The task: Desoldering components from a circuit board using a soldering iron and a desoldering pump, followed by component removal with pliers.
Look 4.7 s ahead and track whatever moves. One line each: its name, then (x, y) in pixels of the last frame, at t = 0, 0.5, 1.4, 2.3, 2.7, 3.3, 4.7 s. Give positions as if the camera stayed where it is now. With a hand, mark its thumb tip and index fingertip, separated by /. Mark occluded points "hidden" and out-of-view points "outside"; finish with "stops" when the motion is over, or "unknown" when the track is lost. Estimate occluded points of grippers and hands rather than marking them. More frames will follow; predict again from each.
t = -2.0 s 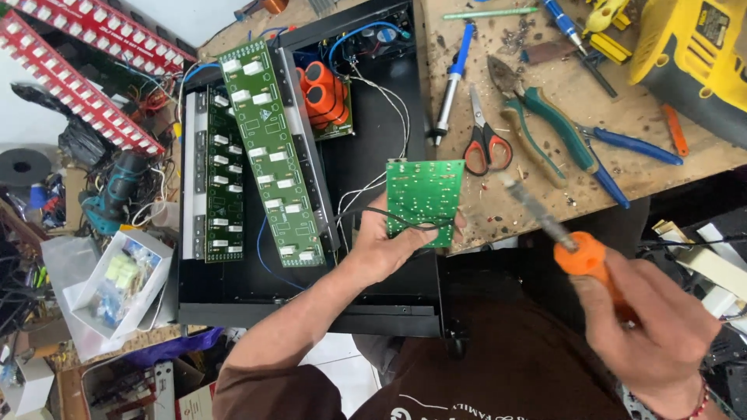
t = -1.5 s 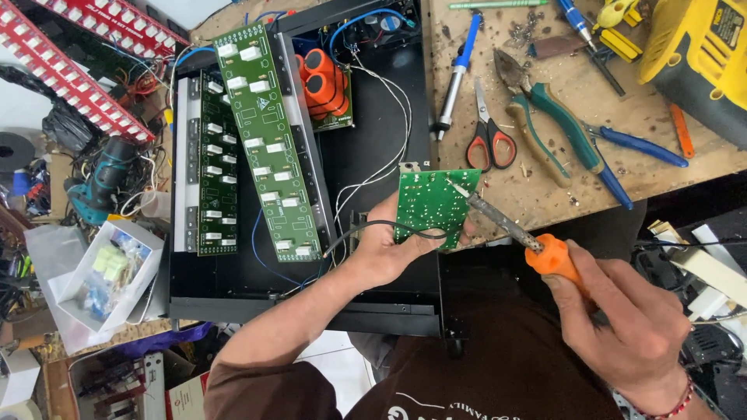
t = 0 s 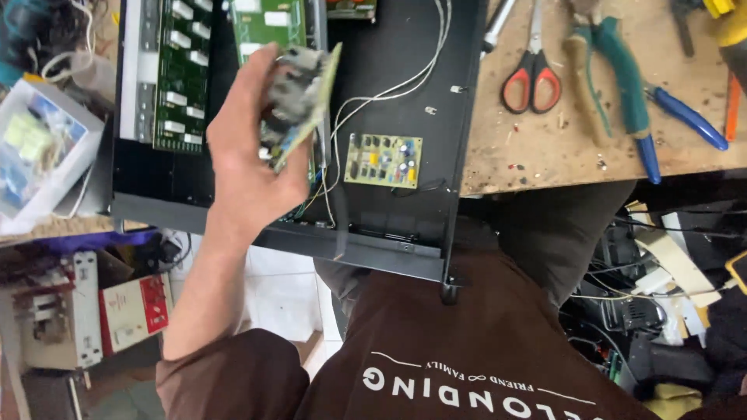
small green and beige circuit board with black wire: (303, 103) (350, 45) (315, 55) (389, 159) (391, 160) (393, 156) (398, 168)
small metal terminal pin: (458, 89) (458, 89) hidden (444, 141) (442, 144) (452, 142) (420, 158)
left hand: (296, 135)/(273, 52) (329, 62)/(311, 12) (319, 79)/(254, 1) (391, 165)/(387, 112) (392, 167)/(389, 112) (391, 164)/(392, 105) (383, 179)/(391, 117)

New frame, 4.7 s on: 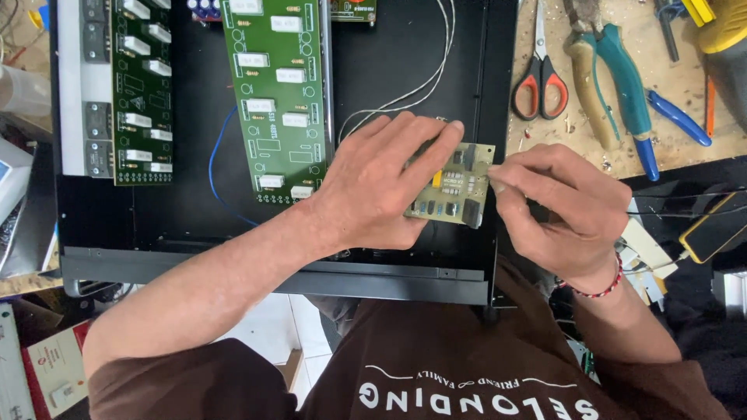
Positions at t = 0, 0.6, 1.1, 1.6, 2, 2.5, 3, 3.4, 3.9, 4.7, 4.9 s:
small green and beige circuit board with black wire: (451, 183) (450, 192) (446, 196) (448, 199) (454, 189) (454, 174) (455, 178) (447, 147) (392, 91) (403, 104) (405, 120)
small metal terminal pin: (488, 173) hidden hidden hidden hidden hidden hidden hidden hidden hidden (454, 61)
left hand: (423, 194)/(450, 129) (422, 206)/(449, 142) (419, 211)/(446, 149) (424, 198)/(452, 149) (440, 189)/(460, 122) (419, 164)/(499, 163) (429, 161)/(492, 164) (429, 148)/(479, 136) (369, 114)/(350, 37) (384, 127)/(363, 30) (394, 134)/(369, 49)
right hand: (512, 170)/(496, 170) (499, 176)/(484, 186) (495, 186)/(482, 195) (496, 196)/(487, 202) (516, 178)/(496, 187) (515, 170)/(511, 163) (510, 174)/(507, 165) (564, 157)/(563, 146) (458, 96)/(457, 96) (441, 132)/(447, 123) (456, 65)/(462, 36)

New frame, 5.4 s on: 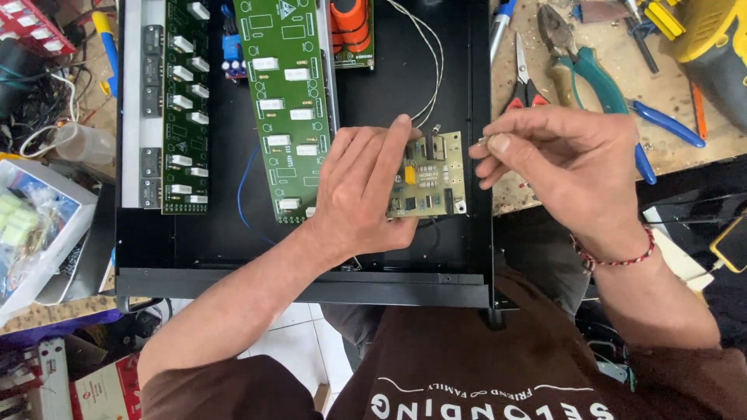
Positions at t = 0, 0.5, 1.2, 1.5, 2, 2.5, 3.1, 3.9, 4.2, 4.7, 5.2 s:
small green and beige circuit board with black wire: (426, 175) (432, 183) (434, 187) (434, 187) (442, 195) stops
small metal terminal pin: (482, 140) (472, 175) (460, 183) hidden hidden hidden (480, 185) hidden hidden hidden hidden
left hand: (409, 187)/(407, 122) (397, 189)/(414, 137) (418, 180)/(426, 147) (425, 171)/(425, 151) (423, 180)/(434, 157) (415, 191)/(433, 157) (418, 199)/(428, 153) (423, 203)/(435, 155) (415, 187)/(434, 157) (413, 176)/(429, 153) (411, 190)/(428, 156)
right hand: (488, 144)/(486, 130) (482, 169)/(486, 144) (469, 182)/(480, 168) (473, 181)/(474, 186) (484, 190)/(476, 188) (480, 192)/(486, 188) (489, 188)/(495, 176) (491, 188)/(488, 183) (488, 185)/(486, 187) (486, 187)/(481, 182) (479, 188)/(478, 180)

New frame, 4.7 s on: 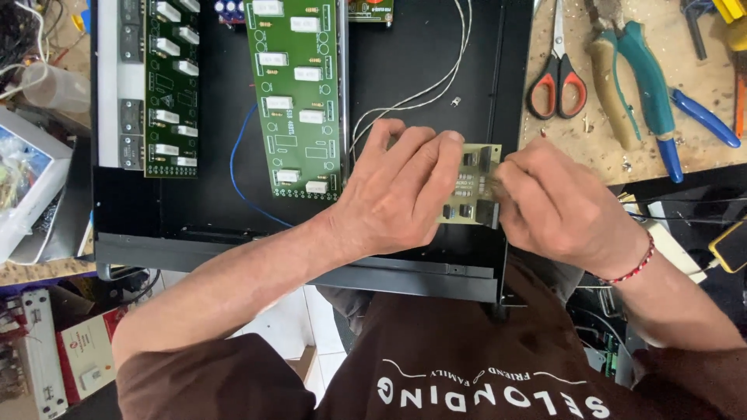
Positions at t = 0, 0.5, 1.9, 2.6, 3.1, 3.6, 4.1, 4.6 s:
small green and beige circuit board with black wire: (466, 184) (469, 186) (469, 189) (454, 181) (427, 165) (430, 178) (445, 181) (449, 178)
pliers with teal and tan handles: (621, 49) (621, 49) (621, 49) (623, 46) (694, 16) (571, 224) (564, 230) (566, 231)
left hand: (434, 160)/(458, 136) (430, 176)/(455, 139) (468, 173)/(510, 182) (457, 161)/(489, 175) (419, 129)/(464, 152) (467, 166)/(470, 179) (480, 188)/(478, 198) (482, 188)/(487, 196)
right hand: (513, 178)/(507, 171) (505, 179)/(506, 170) (521, 177)/(516, 174) (587, 106)/(645, 74) (666, 44)/(651, 64) (585, 273)/(535, 250) (587, 293)/(541, 251) (585, 291)/(543, 256)

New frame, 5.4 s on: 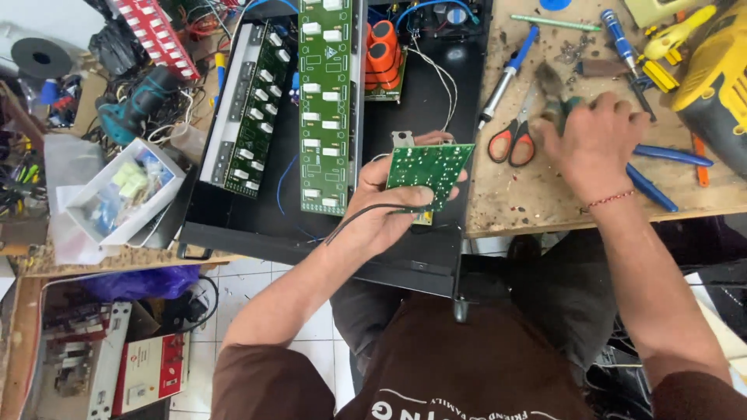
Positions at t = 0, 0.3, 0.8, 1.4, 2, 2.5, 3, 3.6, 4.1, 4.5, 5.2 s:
small green and beige circuit board with black wire: (427, 174) (483, 234) (557, 308) (602, 358) (567, 324) (575, 296) (584, 264) (521, 280) (523, 268) (508, 268) (530, 256)
pliers with teal and tan handles: (563, 111) (601, 146) stops
small metal terminal pin: hidden hidden hidden hidden hidden hidden hidden (561, 254) (553, 251) stops
left hand: (434, 199)/(445, 162) (490, 262)/(500, 197) (569, 337)/(574, 287) (596, 380)/(623, 352) (557, 330)/(583, 314) (571, 290)/(560, 269) (584, 313)/(581, 244) (489, 283)/(515, 281) (510, 289)/(539, 256) (506, 291)/(521, 270) (529, 278)/(537, 266)
right hand: (537, 124)/(579, 132) (549, 176)/(522, 173) (614, 283)/(592, 270) (651, 333)/(622, 319) (599, 273)/(596, 274) (645, 285)/(635, 288) (649, 261)/(643, 259) (576, 257)/(574, 253) (552, 250)/(553, 253) (553, 247)/(556, 254) (559, 246)/(565, 258)

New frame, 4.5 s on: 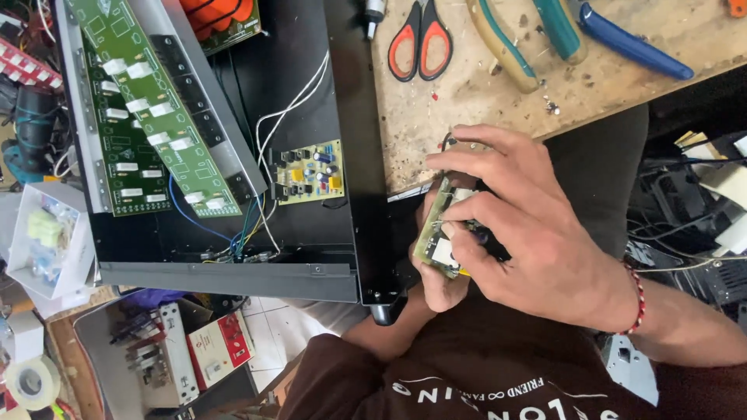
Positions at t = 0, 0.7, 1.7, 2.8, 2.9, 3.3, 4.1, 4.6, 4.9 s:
small green and beige circuit board with black wire: (444, 228) (451, 218) (493, 234) (475, 278) (474, 277) (475, 277) (479, 274) (481, 278) (483, 282)
left hand: (444, 259)/(462, 225) (438, 261)/(474, 220) (529, 272)/(461, 200) (459, 272)/(491, 272) (458, 274)/(488, 264) (460, 275)/(489, 260) (468, 288)/(488, 263) (472, 286)/(489, 271) (475, 288)/(491, 276)
right hand: (452, 216)/(457, 226) (459, 214)/(471, 230) (519, 222)/(517, 234) (489, 268)/(493, 271) (491, 266)/(495, 270) (490, 265)/(495, 263) (493, 269)/(494, 268) stops

